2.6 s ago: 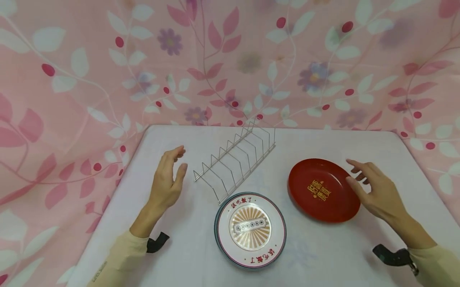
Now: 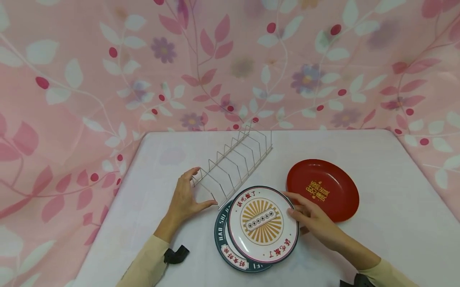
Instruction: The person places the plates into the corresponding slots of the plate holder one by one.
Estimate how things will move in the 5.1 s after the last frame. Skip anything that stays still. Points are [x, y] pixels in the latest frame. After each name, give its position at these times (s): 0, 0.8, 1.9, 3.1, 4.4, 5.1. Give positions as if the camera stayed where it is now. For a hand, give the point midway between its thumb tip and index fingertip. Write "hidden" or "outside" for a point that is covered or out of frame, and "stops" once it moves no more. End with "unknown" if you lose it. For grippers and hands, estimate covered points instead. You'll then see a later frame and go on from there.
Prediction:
white plate with orange sunburst: [262, 222] [270, 211] [264, 176] [236, 150] [225, 159] [223, 159]
right hand: [284, 204] [290, 194] [284, 160] [244, 132] [232, 150] [263, 193]

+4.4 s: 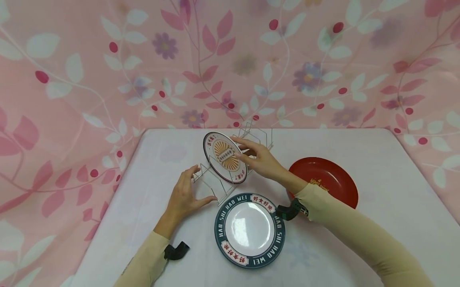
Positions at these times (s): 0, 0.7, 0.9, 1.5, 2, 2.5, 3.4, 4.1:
plate with wide teal lettered rim: [250, 230] [250, 230] [250, 230] [249, 229] [252, 225] [256, 220] [262, 192] [269, 177]
right hand: [233, 148] [264, 190] [265, 196] [262, 204] [265, 200] [270, 194] [283, 169] [291, 150]

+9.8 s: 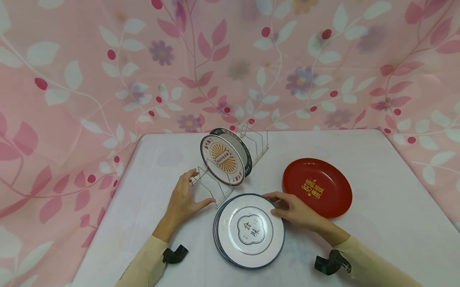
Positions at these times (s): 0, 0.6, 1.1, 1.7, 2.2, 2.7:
blue-rimmed white plate with black flower emblem: [251, 230] [254, 227] [262, 216] [268, 193] [276, 142] [265, 118]
right hand: [265, 205] [270, 202] [276, 192] [287, 171] [300, 119] [286, 95]

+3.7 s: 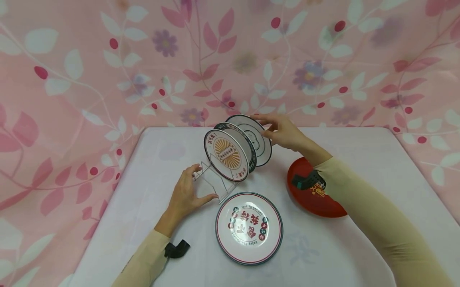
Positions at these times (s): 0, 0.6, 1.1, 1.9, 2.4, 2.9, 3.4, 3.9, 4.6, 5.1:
white plate with red characters and colored dots: [249, 228] [249, 228] [249, 228] [249, 228] [249, 228] [249, 228] [250, 226] [261, 214] [285, 189] [296, 179]

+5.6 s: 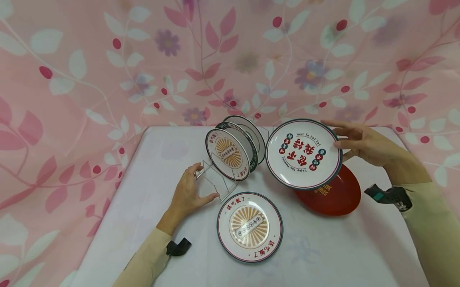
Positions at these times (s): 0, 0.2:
white plate with red characters and colored dots: [303, 154] [306, 134]
right hand: [328, 133] [331, 116]

